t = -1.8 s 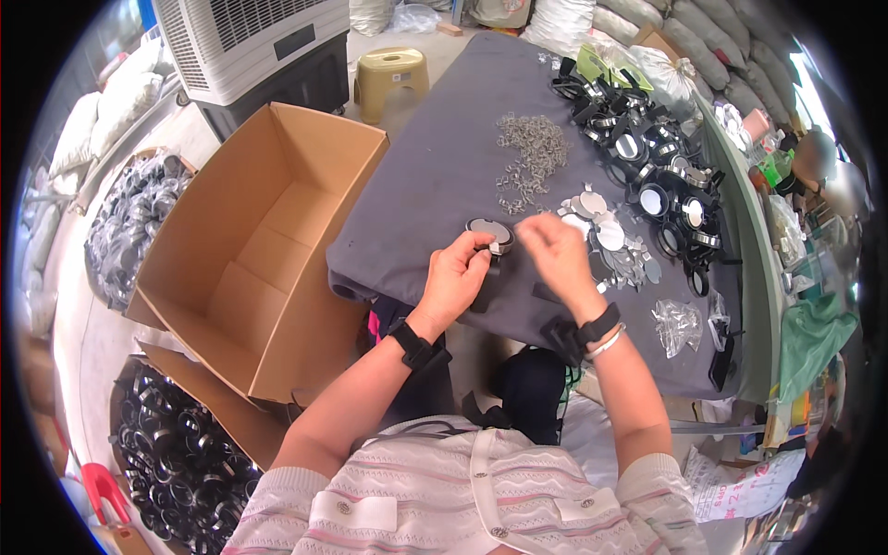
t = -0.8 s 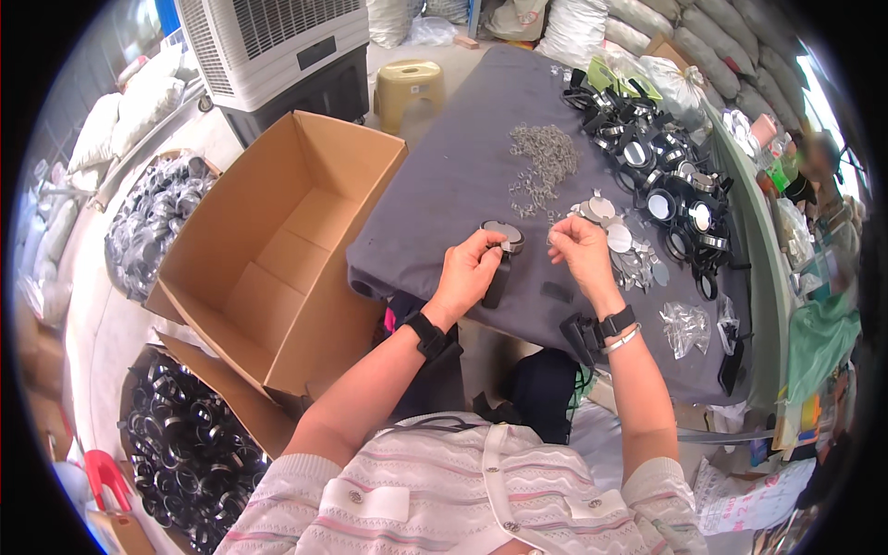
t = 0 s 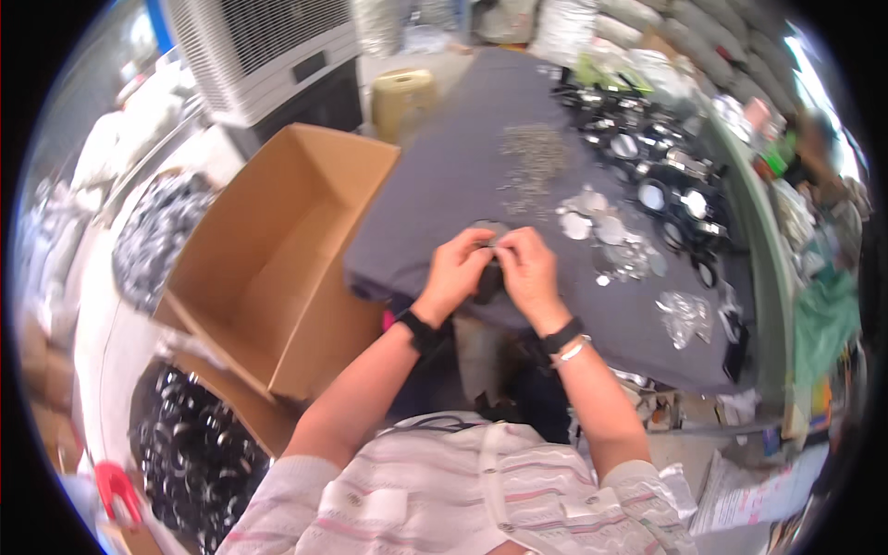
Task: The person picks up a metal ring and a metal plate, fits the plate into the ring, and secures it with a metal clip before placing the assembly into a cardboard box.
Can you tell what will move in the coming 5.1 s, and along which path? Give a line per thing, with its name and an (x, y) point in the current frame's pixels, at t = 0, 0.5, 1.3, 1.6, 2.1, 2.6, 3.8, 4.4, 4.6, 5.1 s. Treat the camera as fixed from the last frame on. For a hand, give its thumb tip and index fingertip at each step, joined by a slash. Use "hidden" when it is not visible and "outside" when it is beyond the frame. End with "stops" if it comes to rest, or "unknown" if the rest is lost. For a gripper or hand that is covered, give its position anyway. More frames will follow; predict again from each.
metal ring with black handle and lid: (488, 239) (480, 235) (486, 236) (482, 237) (480, 235) (479, 234) (492, 254) (489, 254) (495, 260) (485, 255)
small flat black tool: (539, 283) (539, 283) (539, 283) (539, 283) (539, 283) (539, 283) (539, 283) (539, 283) (540, 283) (498, 264)
left hand: (487, 251)/(492, 239) (471, 247)/(477, 238) (481, 250)/(487, 241) (478, 249)/(482, 240) (473, 248)/(479, 241) (474, 245)/(480, 241) (490, 261)/(495, 253) (471, 256)/(466, 254) stops
right hand: (500, 246)/(505, 244) (585, 262)/(585, 259) (652, 291)/(652, 290) (544, 267)/(539, 262) (496, 253)/(491, 249) (493, 243)/(495, 238) (493, 263)/(498, 249) (545, 290)/(545, 265) (543, 291)/(544, 273) (493, 272)/(496, 259)

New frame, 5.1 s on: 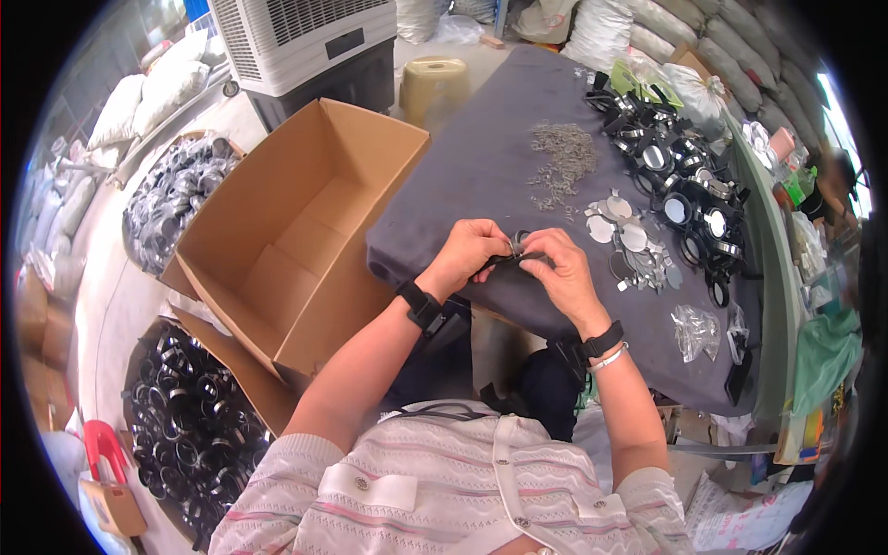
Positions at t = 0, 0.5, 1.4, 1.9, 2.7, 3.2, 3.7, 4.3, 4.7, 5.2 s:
metal ring with black handle: hidden hidden hidden hidden hidden hidden (231, 402) (345, 228) (531, 237) (523, 229)
small flat black tool: (534, 257) (527, 236) (572, 285) (580, 288) (582, 279) (591, 281) (585, 271) (578, 271) (573, 272) (565, 272)
left hand: (508, 245)/(504, 247) (510, 261)/(504, 249) (513, 232)/(501, 235) (600, 162)/(590, 154) (251, 415)/(253, 418) (257, 368)/(251, 368) (224, 397)/(222, 395) (331, 222)/(344, 199) (527, 253)/(514, 214) (529, 260)/(524, 225)
right hand: (526, 264)/(530, 252) (524, 253)/(528, 241) (559, 282)/(568, 286) (561, 284)/(571, 285) (582, 276)/(586, 265) (593, 280)/(597, 269) (583, 269)/(588, 251) (499, 294)/(498, 272) (526, 284)/(530, 293) (613, 196)/(616, 196)

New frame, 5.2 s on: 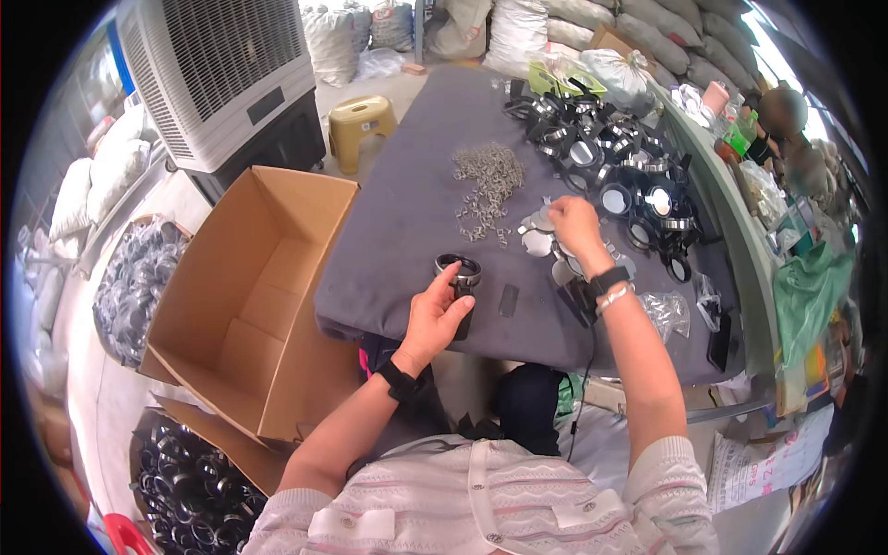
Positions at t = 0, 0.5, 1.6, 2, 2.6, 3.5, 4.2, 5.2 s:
round metal plate with tab: hidden hidden (517, 270) (466, 270) (456, 268) (465, 273) stops
left hand: (470, 299)/(459, 266) (475, 312)/(461, 276) (471, 301)/(458, 259) (471, 309)/(454, 260) (474, 308)/(467, 270) (461, 294)/(464, 283) (466, 294)/(469, 282) (459, 285)/(466, 277)
right hand: (546, 210)/(550, 209) (547, 203)/(548, 202) (529, 286)/(530, 285) (479, 285)/(477, 280) (482, 289)/(480, 284) (486, 263)/(488, 260) (481, 217)/(479, 216) (479, 294)/(485, 292)

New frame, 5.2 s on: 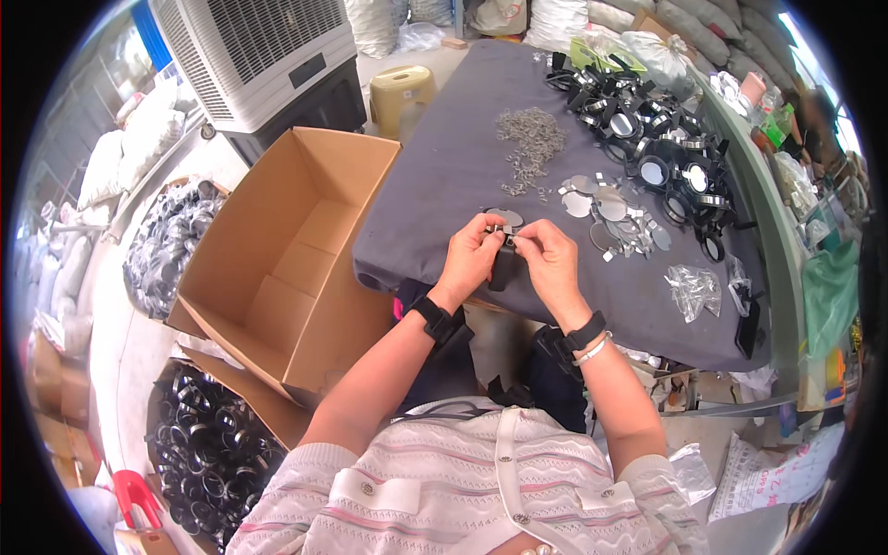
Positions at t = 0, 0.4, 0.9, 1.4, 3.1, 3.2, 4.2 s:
right hand: (518, 240)/(523, 239) (517, 236)/(523, 236) (515, 242)/(517, 239) (669, 278)/(668, 276) (517, 237)/(514, 233) (517, 235)/(515, 232) (508, 232)/(509, 239)

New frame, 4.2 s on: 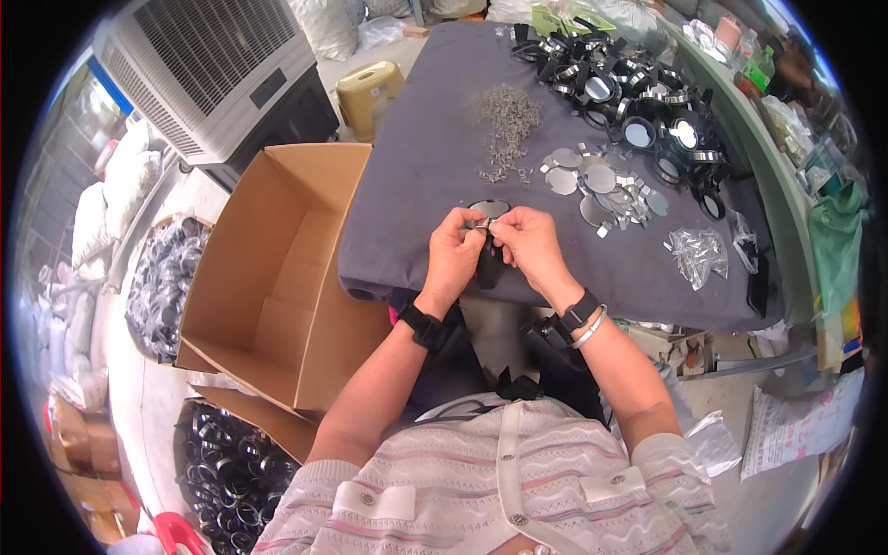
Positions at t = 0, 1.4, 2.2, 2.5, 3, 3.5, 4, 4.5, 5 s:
metal ring with black handle: (488, 215) (498, 226) (489, 228) (486, 241) (486, 229) (524, 221) hidden hidden hidden
small flat black tool: hidden (529, 235) (498, 219) (514, 226) (539, 239) (562, 250) (570, 246) (603, 237) (604, 241)
round metal plate with tab: (490, 210) (499, 221) hidden hidden hidden (527, 217) hidden hidden hidden
left hand: (481, 226)/(485, 219) (477, 229)/(472, 229) (485, 236)/(478, 232) (460, 243)/(451, 244) (464, 235)/(455, 233) (498, 204)/(492, 216) (592, 136)/(579, 121) (217, 421)/(224, 421) (315, 463)/(302, 459)
right hand: (493, 223)/(496, 230) (520, 246)/(523, 234) (494, 230)/(494, 219) (460, 234)/(463, 218) (462, 223)/(468, 209) (559, 249)/(568, 253) (565, 247)/(572, 249) (597, 234)/(599, 228) (600, 232)/(603, 225)

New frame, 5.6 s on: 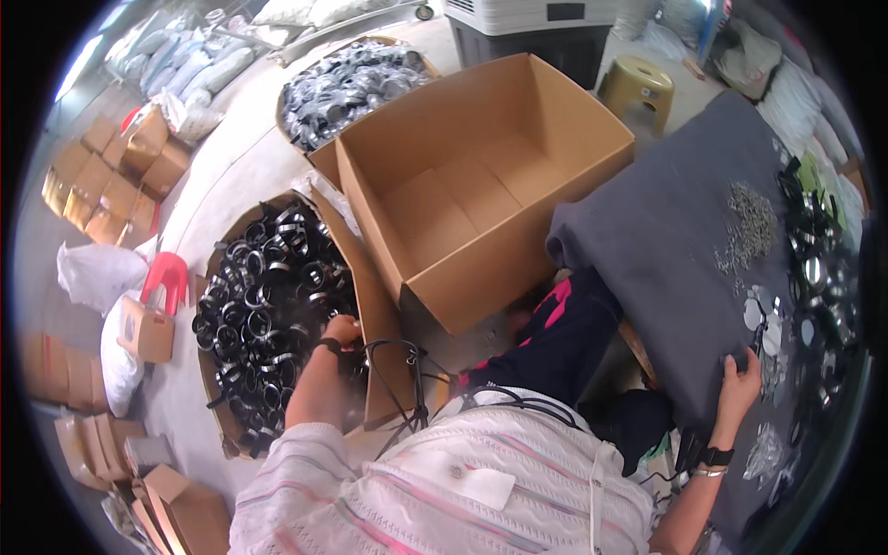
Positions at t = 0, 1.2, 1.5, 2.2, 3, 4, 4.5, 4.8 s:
metal ring with black handle: (347, 322) (709, 312) (696, 282) stops
left hand: (361, 330)/(357, 336) (672, 294)/(679, 256) (687, 312)/(697, 277) (688, 314)/(696, 286) (688, 309)/(697, 260) (691, 309)/(702, 287) (690, 295)/(696, 289) (690, 293)/(697, 290)
right hand: (731, 362)/(746, 350) (690, 342)/(687, 350) (682, 317)/(680, 319) (750, 300)/(749, 291) (705, 296)/(711, 297) (702, 304)/(708, 302) (724, 281)/(733, 285) (730, 295)/(733, 295)

